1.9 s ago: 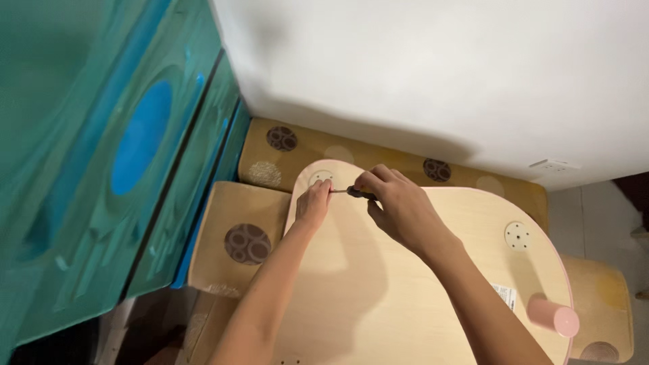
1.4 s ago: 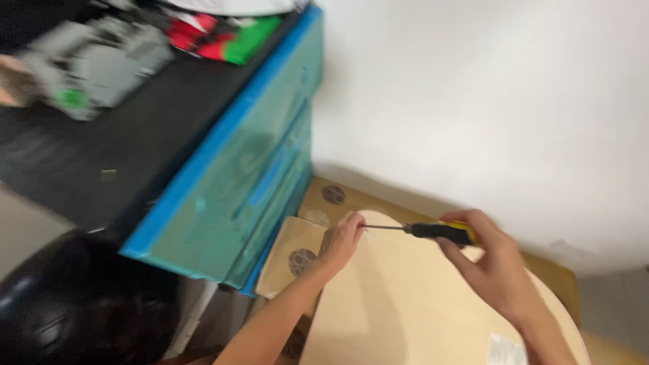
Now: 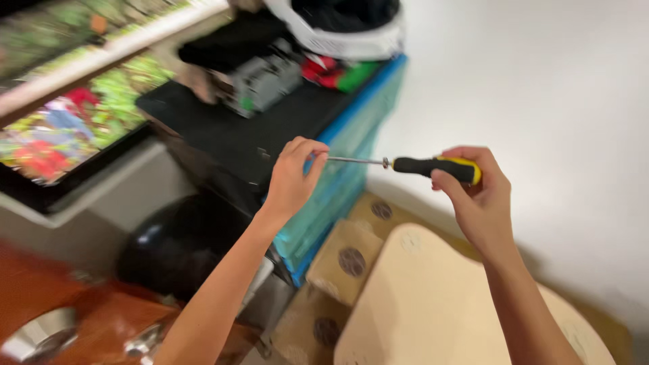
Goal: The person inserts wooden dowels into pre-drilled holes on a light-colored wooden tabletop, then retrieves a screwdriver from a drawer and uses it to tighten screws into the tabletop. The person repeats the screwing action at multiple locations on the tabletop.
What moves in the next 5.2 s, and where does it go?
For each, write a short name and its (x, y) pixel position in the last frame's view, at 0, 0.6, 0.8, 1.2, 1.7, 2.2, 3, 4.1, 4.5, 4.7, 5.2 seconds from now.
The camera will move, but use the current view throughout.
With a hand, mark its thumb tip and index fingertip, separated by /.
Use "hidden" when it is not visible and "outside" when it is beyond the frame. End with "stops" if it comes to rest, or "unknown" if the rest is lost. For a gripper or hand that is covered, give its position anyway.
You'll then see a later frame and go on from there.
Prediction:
black and yellow screwdriver: (406, 165) (450, 253) (443, 245) (440, 242) (432, 239) (436, 244) (429, 237) (429, 235) (426, 236) (433, 241) (431, 240)
left hand: (321, 162)/(321, 155) (407, 300)/(405, 276) (403, 301)/(408, 270) (400, 307)/(411, 268) stops
right hand: (436, 177)/(445, 159) (454, 257)/(461, 250) (447, 248)/(453, 242) (444, 245)/(449, 239) (430, 236)/(443, 238) (434, 237)/(448, 239) (431, 237)/(426, 224) (425, 234)/(432, 228) (428, 240)/(425, 230) (431, 236)/(443, 232) (430, 235)/(444, 233)

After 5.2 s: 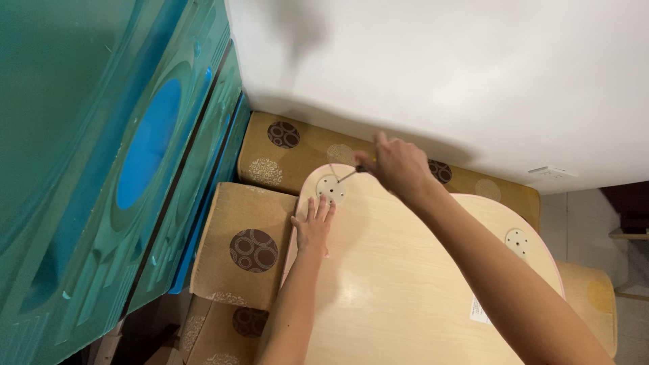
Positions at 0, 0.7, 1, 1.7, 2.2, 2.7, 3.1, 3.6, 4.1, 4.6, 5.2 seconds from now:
right hand: (357, 162)/(378, 153) (348, 170)/(357, 165) (358, 161)/(377, 156) (354, 176)/(349, 155) (337, 165)/(336, 144) (350, 167)/(342, 147) (354, 160)/(374, 157) (357, 160)/(371, 149) (354, 154)/(365, 142) (354, 166)/(362, 140) (368, 168)/(369, 155)

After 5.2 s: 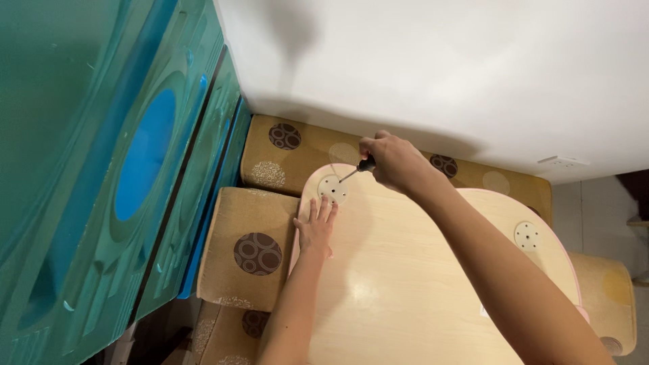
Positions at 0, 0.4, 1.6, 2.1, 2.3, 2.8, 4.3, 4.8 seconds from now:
black and yellow screwdriver: (363, 165) (356, 171) (361, 170) (362, 172) (361, 170) (424, 215) hidden hidden
small metal screw: (340, 181) (340, 181) (339, 180) (341, 178) (340, 178) (352, 232) hidden hidden
left hand: (330, 259)/(335, 202) (330, 203)/(326, 180) (333, 185)/(330, 180) (333, 184)/(332, 179) (333, 182)/(331, 179) (334, 209)/(330, 203) unknown
right hand: (366, 168)/(366, 155) (361, 176)/(360, 157) (359, 177)/(368, 157) (366, 170)/(372, 157) (363, 177)/(362, 162) (447, 221)/(454, 180) unknown

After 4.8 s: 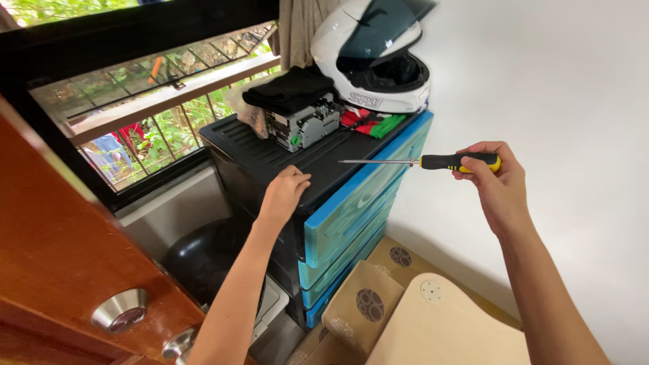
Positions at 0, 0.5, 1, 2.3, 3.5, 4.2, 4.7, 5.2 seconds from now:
black and yellow screwdriver: (425, 162) (469, 254) (456, 303) (445, 293) (448, 298) (441, 292) (442, 285) (440, 284)
left hand: (309, 184)/(310, 175) (413, 293)/(413, 286) outside/(420, 346) (407, 364)/(421, 346) (406, 363)/(421, 343) outside/(419, 343) stops
right hand: (468, 159)/(471, 150) (487, 259)/(494, 253) (460, 305)/(467, 302) (445, 291)/(439, 278) (448, 287)/(461, 296) (437, 289)/(445, 289) (452, 267)/(445, 284) (433, 270)/(433, 277)

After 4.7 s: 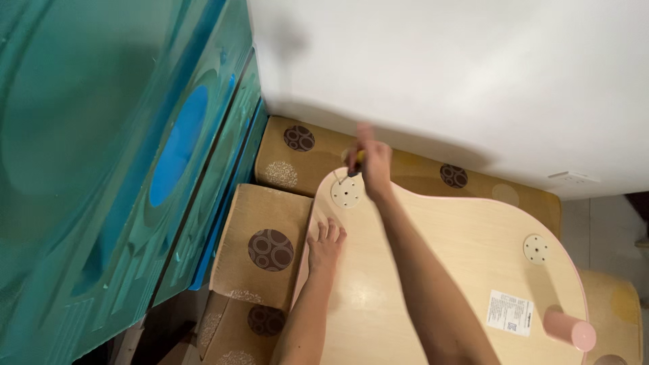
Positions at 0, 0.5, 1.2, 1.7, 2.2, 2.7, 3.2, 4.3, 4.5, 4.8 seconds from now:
right hand: (364, 133)/(358, 162) (335, 150)/(338, 159) (348, 170)/(369, 167) (364, 180)/(351, 164) (356, 170)/(373, 170) (362, 155)/(381, 151) (361, 163)/(379, 162) (354, 159)/(374, 157) (351, 174)/(339, 160) (345, 180)/(367, 159)

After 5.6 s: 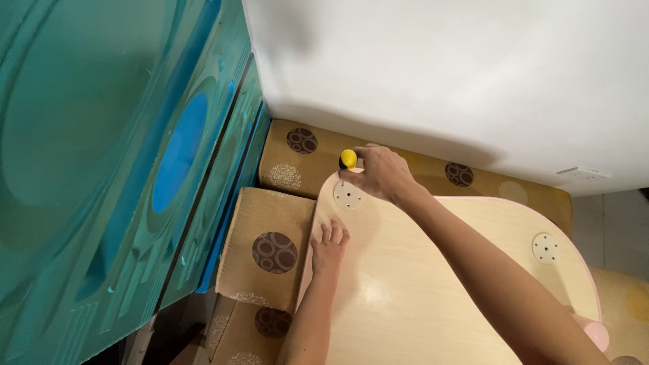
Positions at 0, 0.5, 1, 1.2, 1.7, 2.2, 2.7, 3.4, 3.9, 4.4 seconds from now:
black and yellow screwdriver: (346, 164) (356, 168) (357, 168) (359, 165) (354, 169) (356, 166) (351, 167) (353, 177) (375, 190) (450, 301)
left hand: (330, 259)/(344, 226) (329, 259)/(344, 226) (330, 260)/(344, 226) (330, 259)/(344, 225) (334, 213)/(327, 192) (336, 194)/(334, 178) (337, 190)/(335, 180) (334, 187)/(332, 184) (328, 183)/(326, 180) (253, 174)/(247, 160)
right hand: (339, 174)/(349, 155) (357, 176)/(349, 160) (349, 166)/(366, 150) (350, 165)/(355, 146) (347, 164)/(362, 151) (357, 164)/(368, 152) (351, 171)/(350, 150) (363, 178)/(356, 171) (398, 204)/(388, 191) (531, 352)/(498, 277)

